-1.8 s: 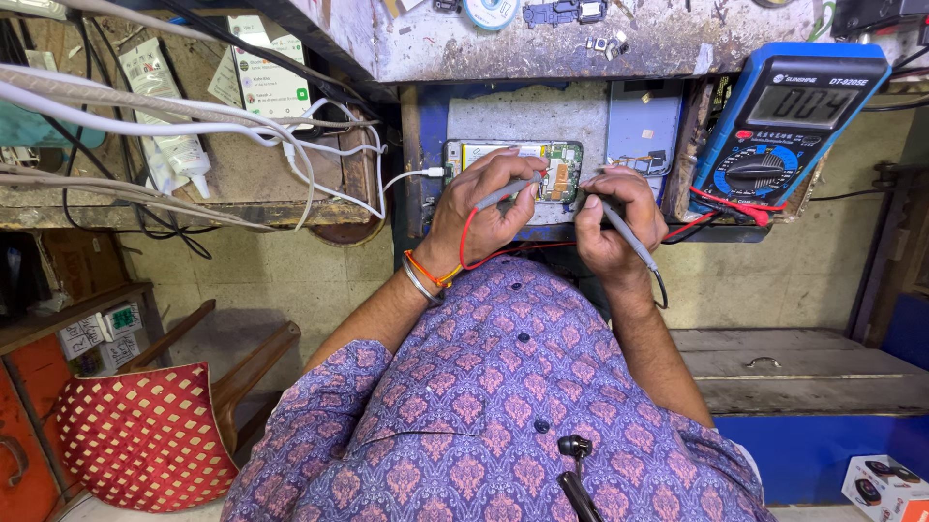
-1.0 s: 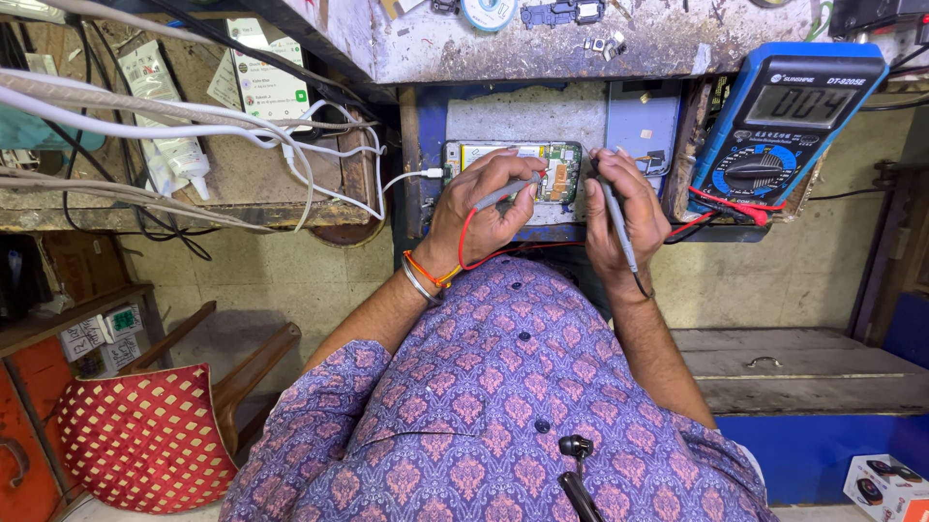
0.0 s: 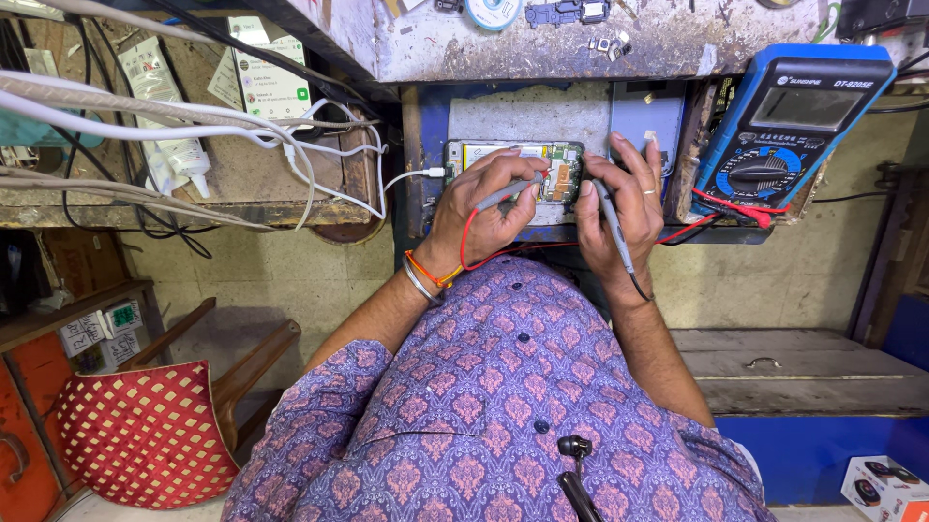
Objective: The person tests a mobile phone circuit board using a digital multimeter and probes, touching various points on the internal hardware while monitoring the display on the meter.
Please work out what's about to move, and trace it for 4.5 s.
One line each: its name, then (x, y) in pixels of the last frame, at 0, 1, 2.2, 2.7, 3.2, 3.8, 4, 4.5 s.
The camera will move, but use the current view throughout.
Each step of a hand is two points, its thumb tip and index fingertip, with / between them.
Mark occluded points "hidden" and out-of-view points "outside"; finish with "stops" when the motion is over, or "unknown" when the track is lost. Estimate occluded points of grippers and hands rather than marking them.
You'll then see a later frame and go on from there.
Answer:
grey multimeter probe with black lead: (613, 223) (598, 221) stops
right hand: (588, 179)/(593, 164) (572, 178)/(576, 161) stops

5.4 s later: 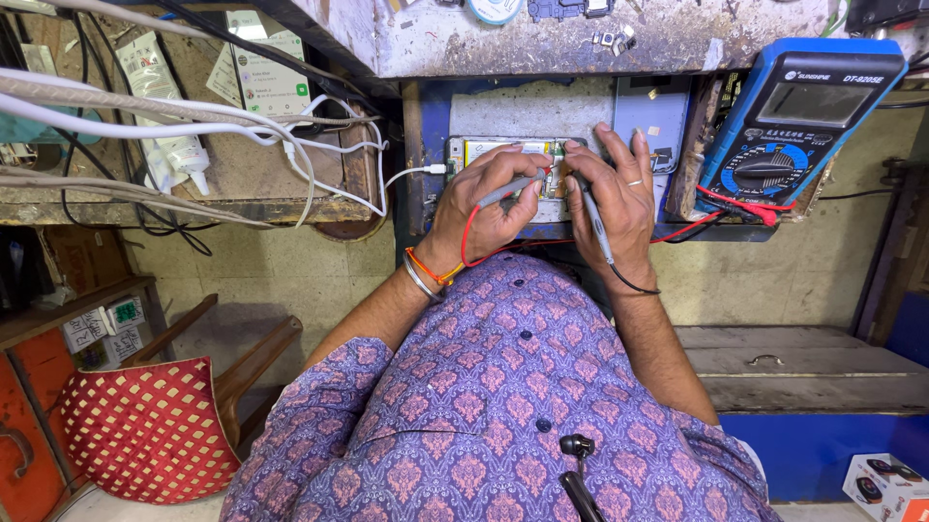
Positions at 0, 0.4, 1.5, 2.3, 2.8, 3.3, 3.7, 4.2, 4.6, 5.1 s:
grey multimeter probe with red lead: (505, 191) (505, 190) (505, 190) (506, 190) (493, 221) (493, 246) (495, 268) (492, 292) (487, 293) (489, 275)
grey multimeter probe with black lead: (595, 219) (595, 219) (595, 219) (606, 224) (659, 240) (625, 251) (627, 265) (628, 275) (632, 285) (624, 285)
left hand: (538, 184)/(534, 172) (538, 184)/(534, 172) (539, 185)/(534, 172) (538, 184)/(534, 171) (527, 207)/(535, 207) (559, 252)/(562, 226) (560, 266)/(565, 241) (563, 278)/(567, 257) (561, 281)/(565, 260) (560, 287)/(568, 248)
right hand: (569, 175)/(572, 158) (567, 176)/(571, 159) (568, 175)/(572, 158) (581, 176)/(584, 159) (636, 222)/(633, 195) (605, 249)/(605, 228) (612, 265)/(613, 246) (613, 278)/(615, 260) (606, 285)/(616, 266) (600, 292)/(613, 273)

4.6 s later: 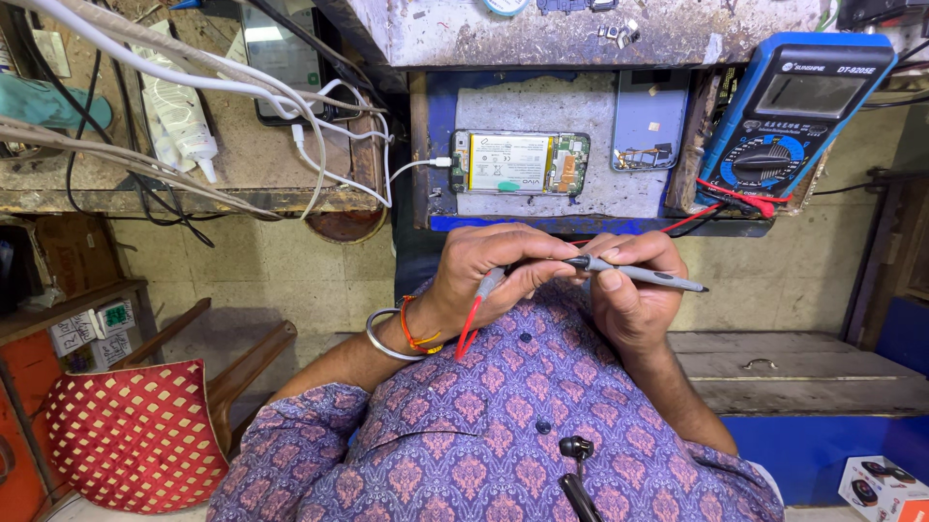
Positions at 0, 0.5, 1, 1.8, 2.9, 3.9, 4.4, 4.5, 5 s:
grey multimeter probe with red lead: (491, 280) (493, 263) (486, 263) (484, 285) (464, 261) (479, 221) (514, 204) (518, 209) (524, 203)
grey multimeter probe with black lead: (634, 273) (626, 275) (617, 269) (625, 281) (662, 227) (647, 225) (639, 218) stops
left hand: (564, 269)/(569, 248) (563, 274)/(571, 237) (562, 265)/(569, 244) (568, 276)/(570, 249) (508, 220)/(520, 177) (513, 200)/(516, 170) (540, 189)/(549, 165) (540, 193)/(549, 169) (548, 193)/(551, 169)
right hand: (608, 275)/(618, 256) (603, 281)/(616, 262) (620, 281)/(622, 256) (612, 287)/(623, 268) (686, 234)/(664, 199) (613, 202)/(618, 182) (600, 176)/(612, 162) (592, 179)/(607, 165) (589, 172)/(602, 165)

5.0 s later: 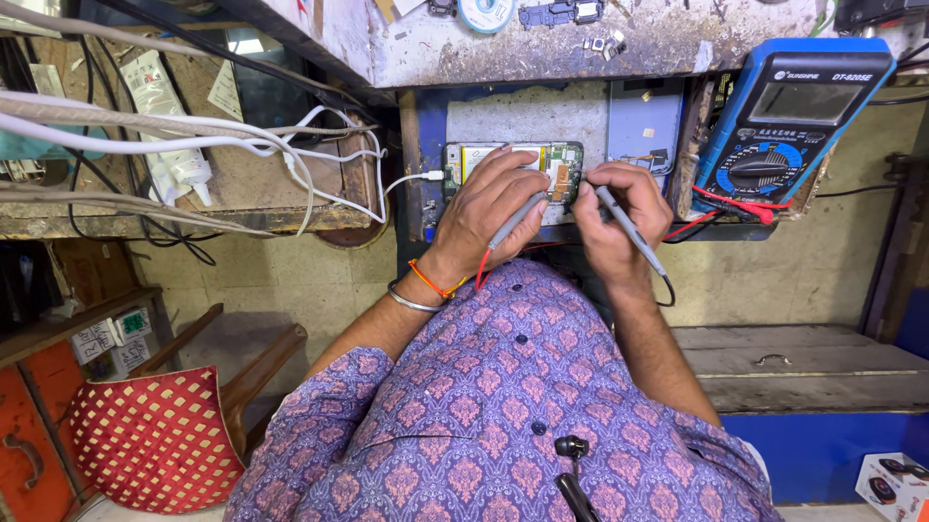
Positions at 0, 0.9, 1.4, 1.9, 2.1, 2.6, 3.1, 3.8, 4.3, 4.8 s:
grey multimeter probe with red lead: (518, 218) (518, 216) (518, 215) (518, 217) (518, 216) (517, 216) (518, 217) (521, 210) (555, 214) (561, 230)
grey multimeter probe with black lead: (630, 231) (609, 238) (626, 234) (624, 233) (621, 234) (618, 233) (619, 234) (615, 241) (614, 253) (623, 255)
left hand: (542, 207)/(545, 184) (541, 207)/(543, 183) (541, 206)/(543, 185) (541, 205)/(544, 186) (541, 206)/(544, 185) (541, 205)/(544, 186) (543, 205)/(544, 186) (553, 218)/(521, 210) (556, 246)/(532, 235) (233, 164)/(235, 155)
right hand: (585, 184)/(597, 176) (567, 198)/(575, 192) (586, 190)/(596, 185) (586, 188)/(596, 183) (584, 189)/(595, 183) (580, 188)/(592, 183) (581, 189)/(591, 183) (584, 199)/(581, 186) (559, 222)/(569, 208) (574, 217)/(575, 207)

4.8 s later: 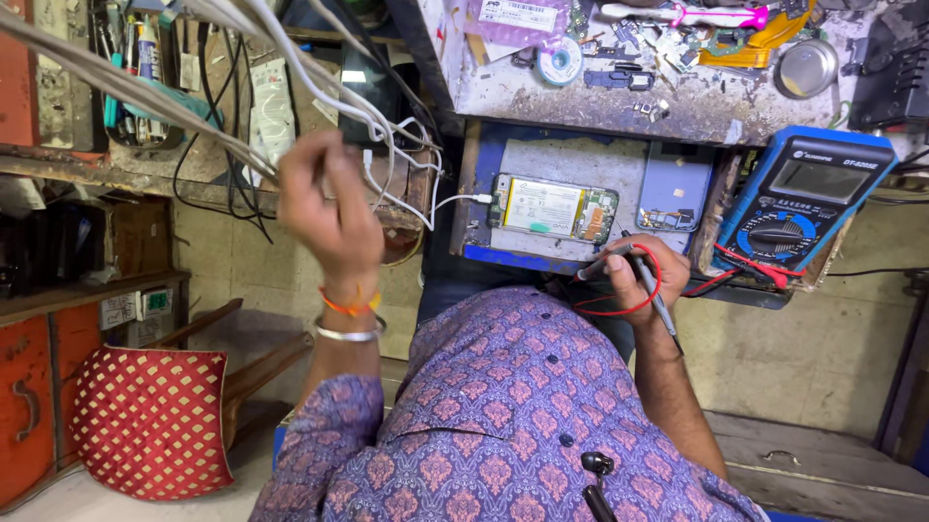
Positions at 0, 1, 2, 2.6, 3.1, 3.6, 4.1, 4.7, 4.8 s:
left hand: (348, 153)/(349, 147) (410, 72)/(354, 23) (394, 136)/(339, 76) (354, 127)/(336, 84) (339, 158)/(320, 112) stops

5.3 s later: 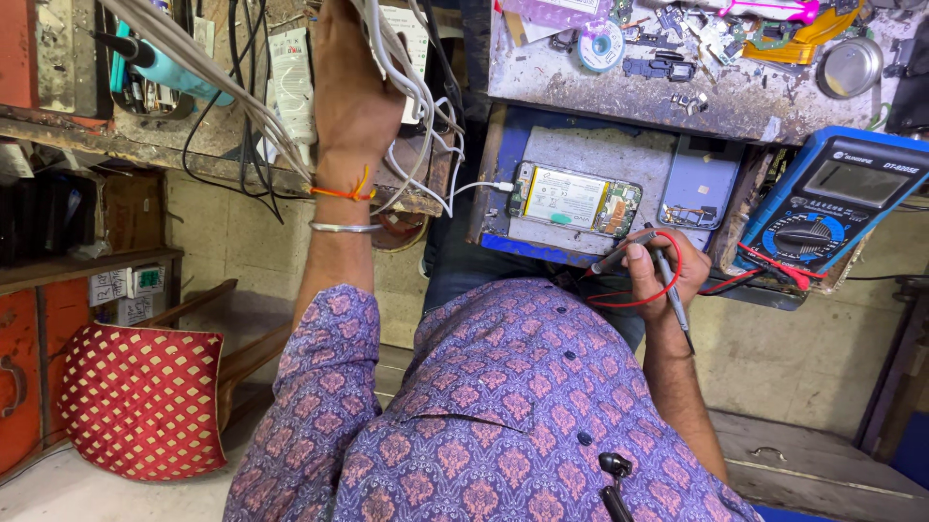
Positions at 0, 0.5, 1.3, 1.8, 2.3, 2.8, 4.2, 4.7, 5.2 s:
left hand: (399, 54)/outside (365, 93)/(328, 23) (353, 135)/(334, 85) (350, 140)/(329, 90) (361, 143)/(356, 96) (361, 143)/(360, 100) (370, 51)/outside (329, 40)/outside (372, 28)/(374, 16)

